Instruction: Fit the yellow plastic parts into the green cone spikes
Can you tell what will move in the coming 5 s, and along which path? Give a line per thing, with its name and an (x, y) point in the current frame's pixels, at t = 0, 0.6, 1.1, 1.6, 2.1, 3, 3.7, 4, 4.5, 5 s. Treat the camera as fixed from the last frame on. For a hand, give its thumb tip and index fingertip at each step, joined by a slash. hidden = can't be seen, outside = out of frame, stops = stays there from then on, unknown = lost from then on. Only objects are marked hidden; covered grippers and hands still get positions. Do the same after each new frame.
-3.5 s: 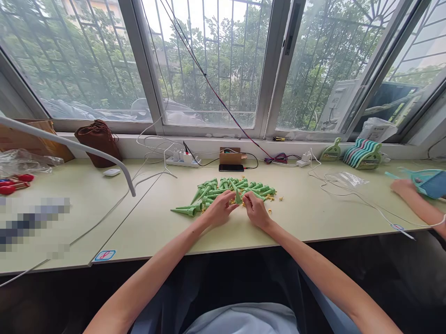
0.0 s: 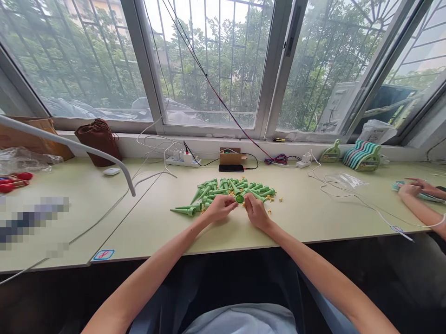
left hand: (239, 204)/(233, 211) (238, 197)/(237, 213) (240, 201)/(236, 207) (240, 203)/(239, 202) (240, 203)/(236, 204) (240, 202)/(236, 198) (238, 197)/(239, 217) (237, 198)/(241, 215) (238, 199)/(241, 213) (240, 203)/(236, 215)

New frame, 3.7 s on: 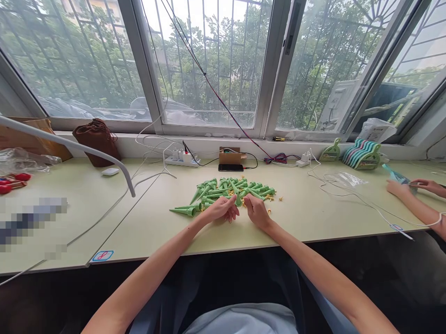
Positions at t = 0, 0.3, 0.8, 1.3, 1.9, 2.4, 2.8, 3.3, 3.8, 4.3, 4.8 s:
left hand: (237, 196)/(239, 217) (237, 198)/(241, 214) (238, 199)/(241, 213) (240, 202)/(236, 214) (241, 207)/(235, 210) (241, 208)/(236, 206) (238, 205)/(239, 199) (238, 204)/(234, 199) (240, 203)/(234, 206) (234, 192)/(238, 211) (233, 191)/(238, 211)

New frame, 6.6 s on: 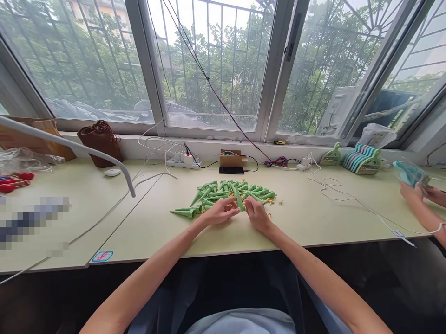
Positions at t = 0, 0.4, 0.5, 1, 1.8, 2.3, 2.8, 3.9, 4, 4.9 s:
left hand: (241, 210)/(241, 207) (240, 211)/(242, 206) (240, 210)/(242, 206) (236, 196)/(235, 214) (240, 207)/(232, 212) (241, 210)/(233, 207) (241, 213)/(235, 206) (235, 195)/(229, 212) (236, 195)/(232, 217) (241, 208)/(239, 213)

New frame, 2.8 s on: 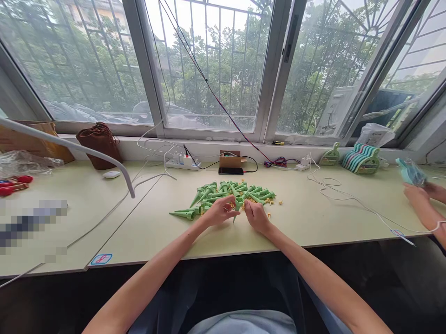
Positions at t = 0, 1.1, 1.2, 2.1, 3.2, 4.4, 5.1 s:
left hand: (241, 213)/(234, 207) (234, 196)/(229, 213) (235, 196)/(232, 218) (241, 208)/(239, 214) (231, 195)/(236, 205) (240, 208)/(232, 210) (241, 210)/(241, 203)

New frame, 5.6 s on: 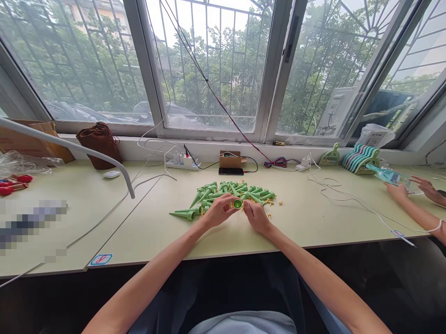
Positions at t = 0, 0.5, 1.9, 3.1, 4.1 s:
left hand: (239, 208)/(242, 202) (236, 197)/(232, 215) (240, 211)/(236, 211) (239, 202)/(233, 213) (241, 210)/(235, 209)

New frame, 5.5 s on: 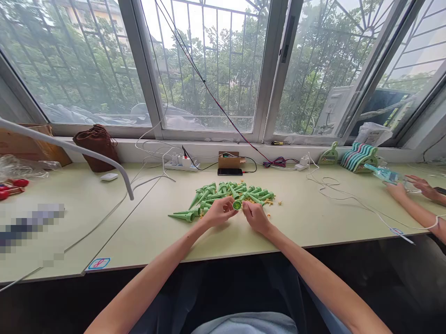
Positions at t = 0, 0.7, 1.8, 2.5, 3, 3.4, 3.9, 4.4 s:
left hand: (239, 210)/(235, 207) (238, 204)/(236, 212) (242, 215)/(238, 218) stops

